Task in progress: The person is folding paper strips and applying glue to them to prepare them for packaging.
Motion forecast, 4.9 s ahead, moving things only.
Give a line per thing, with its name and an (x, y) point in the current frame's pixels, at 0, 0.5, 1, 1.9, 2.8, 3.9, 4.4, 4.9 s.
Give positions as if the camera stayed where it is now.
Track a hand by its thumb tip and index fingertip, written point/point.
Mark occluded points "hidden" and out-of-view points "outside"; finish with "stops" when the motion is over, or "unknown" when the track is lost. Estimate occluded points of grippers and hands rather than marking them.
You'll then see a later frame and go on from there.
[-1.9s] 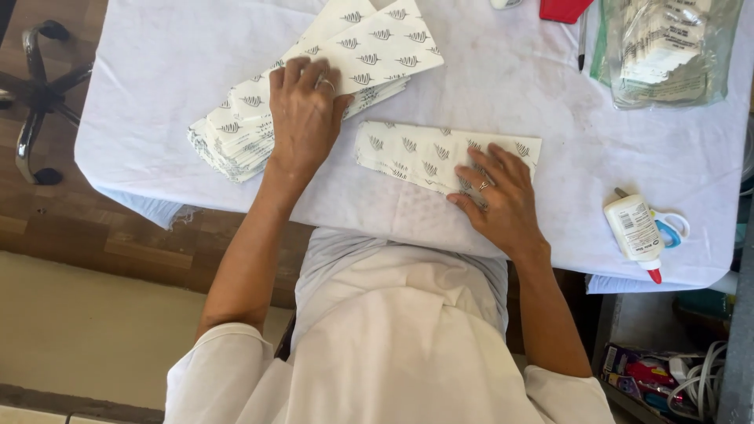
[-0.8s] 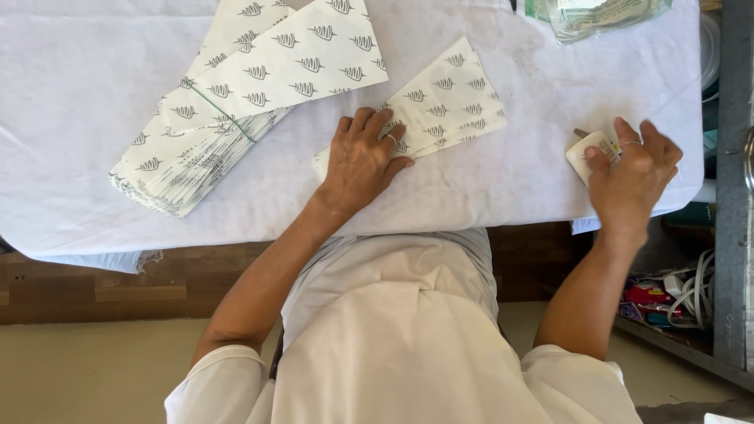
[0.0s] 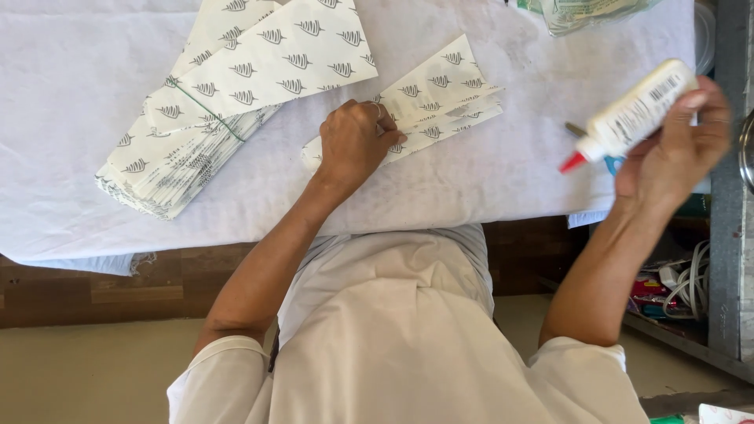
white glue bottle with red tip: (634, 114) (562, 104) (549, 100) (469, 119) (473, 112) (568, 125) stops
leaf-patterned paper sleeve: (415, 110) (413, 117) (412, 116) (406, 118) (401, 119) (410, 114) (417, 103) (423, 111)
left hand: (398, 139)/(389, 139) (402, 146)/(387, 137) (397, 112)/(381, 117) (395, 111)/(381, 117) (398, 129)/(378, 134) (343, 196)/(351, 183) (430, 174)/(434, 152) (430, 224)/(426, 213)
right hand: (693, 92)/(685, 88) (575, 104)/(605, 92) (550, 98)/(589, 89) (476, 119)/(508, 97) (492, 107)/(515, 83) (459, 138)/(486, 93) (432, 182)/(437, 175) (437, 222)/(436, 214)

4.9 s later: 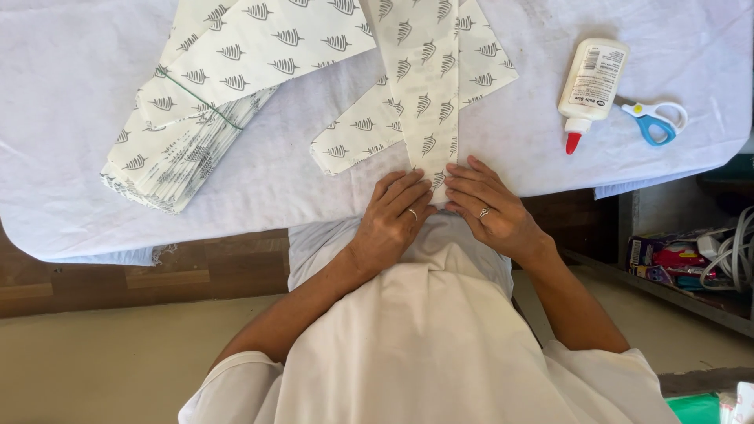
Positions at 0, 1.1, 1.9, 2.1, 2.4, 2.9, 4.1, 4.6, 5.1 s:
white glue bottle with red tip: (591, 85) (591, 85) (581, 91) (564, 142) (505, 177) (488, 180) (596, 129) (589, 122) (589, 122)
left hand: (438, 203)/(433, 193) (436, 194)/(430, 190) (436, 173)/(436, 175) (441, 189)/(437, 170) (435, 204)/(437, 168) (435, 209)/(435, 168) (432, 202)/(436, 184) (428, 204)/(424, 201) (429, 199)/(422, 198)
right hand: (444, 202)/(443, 193) (443, 192)/(451, 191) (572, 105)/(588, 85) (537, 164)/(565, 129) (478, 198)/(502, 167) (470, 199)/(489, 173) (593, 131)/(630, 114) (452, 202)/(450, 200) (455, 194)/(453, 192)

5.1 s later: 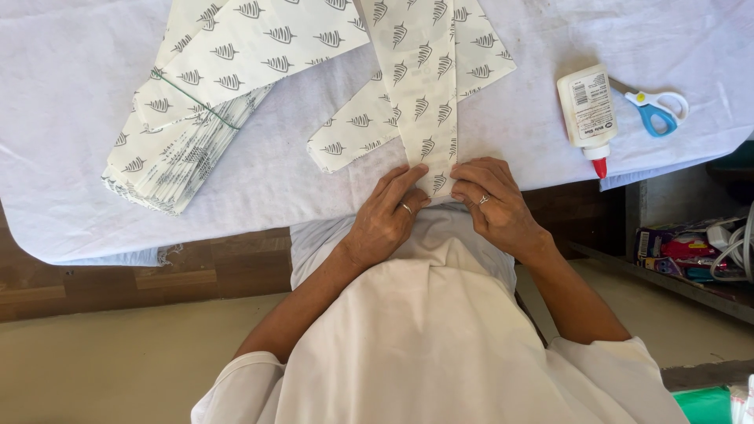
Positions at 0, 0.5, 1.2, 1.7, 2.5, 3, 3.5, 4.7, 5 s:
leaf-patterned paper sleeve: (421, 78) (420, 80) (420, 84) (423, 89) (568, 114) outside outside outside outside
left hand: (427, 194)/(420, 193) (427, 189)/(416, 190) (437, 187)/(420, 177) (422, 191)/(419, 178) outside outside outside outside outside
right hand: (454, 188)/(452, 187) (446, 185)/(455, 181) (454, 185)/(456, 180) (457, 184)/(456, 178) (644, 136)/(637, 136) outside outside outside outside

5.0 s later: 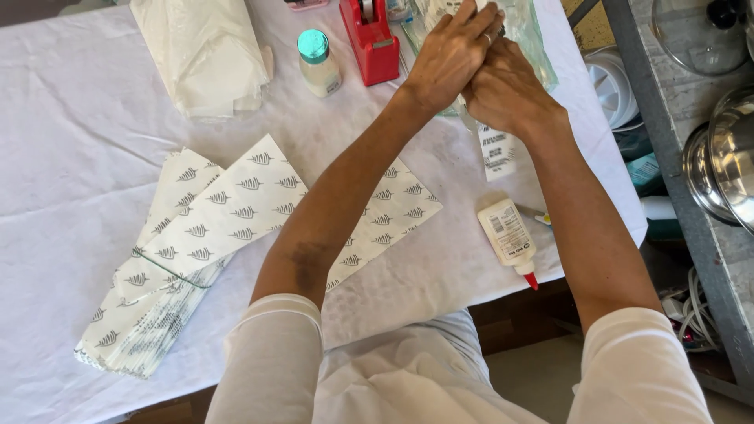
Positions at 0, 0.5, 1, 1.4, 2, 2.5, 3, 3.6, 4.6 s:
leaf-patterned paper sleeve: (492, 132) (490, 92) (490, 85) (454, 7) (434, 123) stops
leaf-patterned paper sleeve: (379, 214) (379, 214) (379, 214) (379, 214) (379, 214) (379, 214) (328, 264) (283, 351) (283, 351)
leaf-patterned paper sleeve: (216, 216) (216, 216) (216, 216) (216, 216) (216, 216) (216, 216) (216, 216) (222, 218) (350, 236)
left hand: (480, 40)/(496, 11) (492, 38)/(507, 10) (473, 22)/outside (498, 44)/(530, 5) (481, 58)/(516, 36) (345, 245)/(307, 248) (319, 291)/(320, 278) (221, 257)/(195, 235) (323, 274)/(316, 256)
right hand: (467, 78)/(470, 84) (483, 66)/(482, 80) (477, 51)/(471, 51) (472, 71)/(474, 73) (524, 57)/(516, 50) (438, 198)/(434, 206) (386, 261)/(376, 245) (348, 214)/(343, 188) (410, 216)/(422, 199)

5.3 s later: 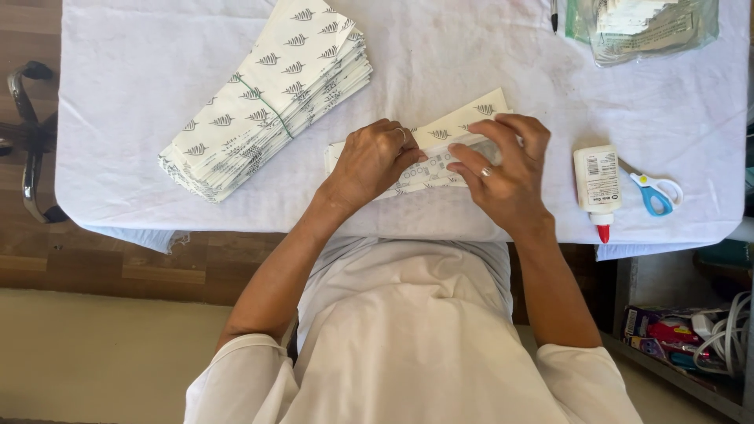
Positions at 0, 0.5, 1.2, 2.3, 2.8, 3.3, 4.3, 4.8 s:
leaf-patterned paper sleeve: (430, 144) (432, 124) (429, 125) (434, 118) (419, 156) (417, 157) (453, 182) (439, 167)
leaf-patterned paper sleeve: hidden hidden hidden hidden (262, 92) (267, 82) (423, 148) (421, 152)
left hand: (415, 154)/(411, 152) (409, 120)/(407, 117) (408, 122)/(404, 117) (402, 161)/(409, 171) (324, 121)/(311, 117) (308, 90)/(306, 77) (398, 188)/(402, 165) (406, 165)/(398, 162)
right hand: (447, 156)/(452, 146) (447, 154)/(460, 147) (447, 144)/(440, 146) (496, 123)/(487, 125) (431, 175)/(437, 174) (449, 162)/(449, 162) (508, 140)/(509, 124) (433, 160)/(435, 158)

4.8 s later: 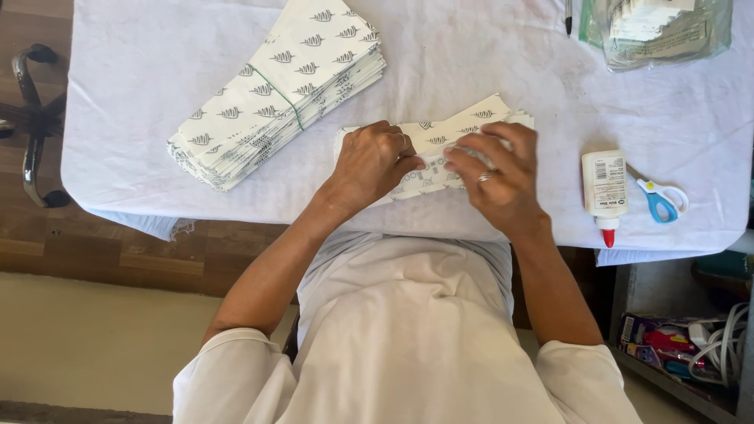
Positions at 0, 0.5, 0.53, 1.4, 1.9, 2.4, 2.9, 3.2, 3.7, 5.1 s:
leaf-patterned paper sleeve: (450, 163) (435, 145) (437, 142) (426, 191) (426, 191) (442, 194) (457, 145) (463, 123) (463, 123) hidden
leaf-patterned paper sleeve: (434, 147) (494, 179) (518, 179) (448, 144) (451, 162) (543, 127) (438, 197) (435, 161) (454, 131) (430, 161)
left hand: (416, 161)/(409, 157) (408, 110)/(406, 104) (405, 107)/(409, 105) (410, 149)/(403, 128) (400, 143)/(400, 143) (381, 133)/(384, 140) (398, 193)/(394, 178) (405, 187)/(375, 165) (418, 202)/(392, 96) (375, 186)/(398, 114)
right hand: (445, 157)/(448, 155) (528, 174)/(517, 190) (561, 171)/(541, 189) (489, 142)/(478, 154) (478, 165)/(481, 184) (650, 124)/(617, 151) (487, 157)/(478, 171) (469, 150)/(468, 163) (519, 119)/(506, 129) (469, 208)/(447, 124)

